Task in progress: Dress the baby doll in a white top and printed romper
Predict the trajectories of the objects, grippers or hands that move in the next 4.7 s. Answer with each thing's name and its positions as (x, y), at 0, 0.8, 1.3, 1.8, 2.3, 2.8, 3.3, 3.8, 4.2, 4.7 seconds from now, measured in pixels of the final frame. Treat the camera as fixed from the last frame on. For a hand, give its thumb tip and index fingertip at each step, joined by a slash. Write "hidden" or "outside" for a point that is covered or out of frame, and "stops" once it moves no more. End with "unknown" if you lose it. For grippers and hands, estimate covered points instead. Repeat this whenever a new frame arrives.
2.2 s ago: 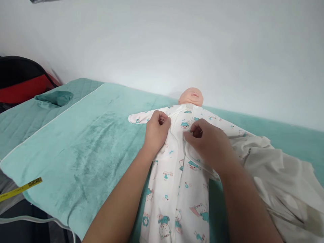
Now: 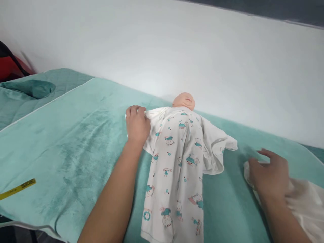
baby doll: (179, 128) (178, 128) (179, 130) (190, 130) (189, 131) (182, 129) (182, 128) (182, 128) (182, 133) (171, 129)
teal-printed baby top: (209, 140) (158, 125) (153, 130) (159, 130) (158, 133) (154, 134) (155, 134) (206, 137) (205, 142) (203, 146)
white baby top: (301, 209) hidden hidden hidden hidden hidden hidden hidden hidden (285, 201)
cream romper with faint print: (256, 177) (252, 169) stops
left hand: (144, 117)/(147, 110) (154, 112)/(155, 112) (152, 111)/(152, 115) (149, 108)/(151, 111) (150, 113)/(155, 106) (145, 115)/(149, 113) (144, 116)/(149, 113) (142, 117)/(146, 115) (201, 122)/(201, 121) (204, 131)/(203, 124)
right hand: (252, 158)/(256, 154) (170, 119)/(168, 113) (157, 117)/(158, 118) (166, 111)/(163, 110) (163, 111)/(161, 111) (182, 115)/(177, 109) (207, 128)/(203, 120) (215, 128)/(212, 125) (214, 127)/(210, 124) (216, 129)/(211, 122)

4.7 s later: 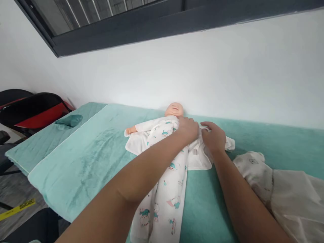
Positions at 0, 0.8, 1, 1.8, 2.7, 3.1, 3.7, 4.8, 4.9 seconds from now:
baby doll: (168, 136) (158, 137) (160, 138) (163, 137) stops
teal-printed baby top: (197, 150) (195, 147) (194, 149) (192, 155) stops
teal-printed romper: (165, 182) (165, 182) (165, 182) (152, 182) (152, 192) (152, 200) (149, 209) (150, 204) (149, 206)
left hand: (193, 134)/(194, 128) (181, 126)/(184, 123) (179, 129)/(180, 126) (152, 135)/(148, 134) (149, 162)/(146, 146) (144, 159)/(141, 161) (145, 191)/(143, 176) (143, 195)/(135, 195) (144, 187)/(136, 191)
right hand: (205, 131)/(201, 125) (217, 127)/(217, 124) (213, 127)/(211, 124) (170, 136)/(175, 135) (170, 166)/(177, 155) (173, 164)/(181, 169) (165, 185)/(178, 186) (161, 201)/(173, 197) (162, 195)/(174, 193)

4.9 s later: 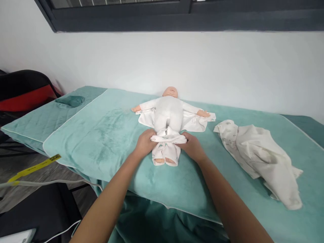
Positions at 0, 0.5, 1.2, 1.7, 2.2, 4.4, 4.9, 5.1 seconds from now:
baby doll: (169, 111) (169, 111) (169, 111) (169, 111) (169, 111) (169, 104) (127, 99) (123, 98)
teal-printed romper: (167, 147) (167, 137) (167, 141) (169, 158) (164, 190) (134, 133) stops
left hand: (160, 140)/(154, 143) (159, 128)/(156, 125) (165, 160)/(160, 131) (161, 155)/(163, 144) (131, 236)/(158, 199) (158, 115)/(162, 112) (113, 106)/(121, 110) (108, 104)/(115, 108)
right hand: (174, 143)/(181, 143) (177, 133)/(181, 133) (167, 157)/(177, 137) (178, 161)/(178, 154) (194, 209)/(182, 187) (173, 94)/(176, 95) (140, 91)/(138, 93) (135, 91)/(135, 93)

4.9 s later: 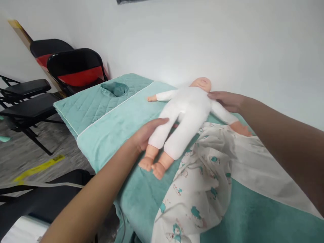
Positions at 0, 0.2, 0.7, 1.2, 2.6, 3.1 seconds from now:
baby doll: (188, 108) (180, 103) (181, 107) stops
teal-printed baby top: (263, 165) (263, 165) (292, 180) hidden hidden hidden
teal-printed romper: (197, 189) (197, 189) (197, 189) (199, 211) hidden hidden
left hand: (170, 118)/(179, 127) (160, 111)/(166, 116) (147, 143)/(150, 134) (221, 200)/(208, 172) unknown
right hand: (207, 96)/(200, 99) (198, 94)/(194, 97) (262, 138)/(269, 148) outside unknown

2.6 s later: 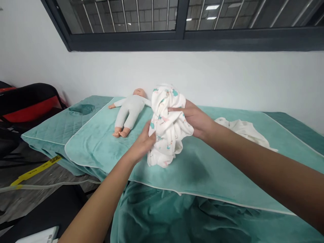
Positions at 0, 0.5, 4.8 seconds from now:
teal-printed baby top: (173, 123) (160, 147) hidden
teal-printed romper: (164, 132) (159, 154) hidden
white baby top: (248, 133) (248, 133) (189, 145)
cream romper with faint print: (224, 124) (224, 124) (215, 126)
left hand: (161, 130)/(159, 119) (151, 138)/(159, 135) (183, 133)/(190, 137)
right hand: (167, 110)/(162, 98) (170, 140)/(156, 136) (213, 122)/(210, 111)

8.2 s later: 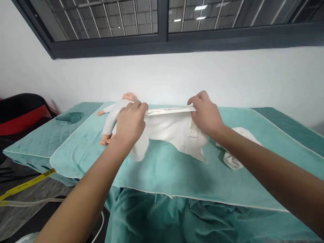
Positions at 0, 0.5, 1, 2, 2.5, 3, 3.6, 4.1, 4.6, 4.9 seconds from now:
white baby top: (170, 128) (176, 134) (171, 138) (167, 134) stops
left hand: (137, 118)/(147, 114) (131, 118)/(134, 112) (156, 129)/(160, 125) (158, 123)/(155, 119) (158, 125)/(155, 120) (161, 131)/(156, 124) (162, 135)/(159, 129) unknown
right hand: (196, 110)/(188, 106) (215, 116)/(209, 114) (178, 125)/(174, 122) (171, 122)/(172, 118) (170, 126)/(169, 122) (168, 129)/(170, 124) (166, 140)/(168, 132) (179, 148)/(178, 150) (180, 148)/(181, 150) (180, 148)/(183, 151)

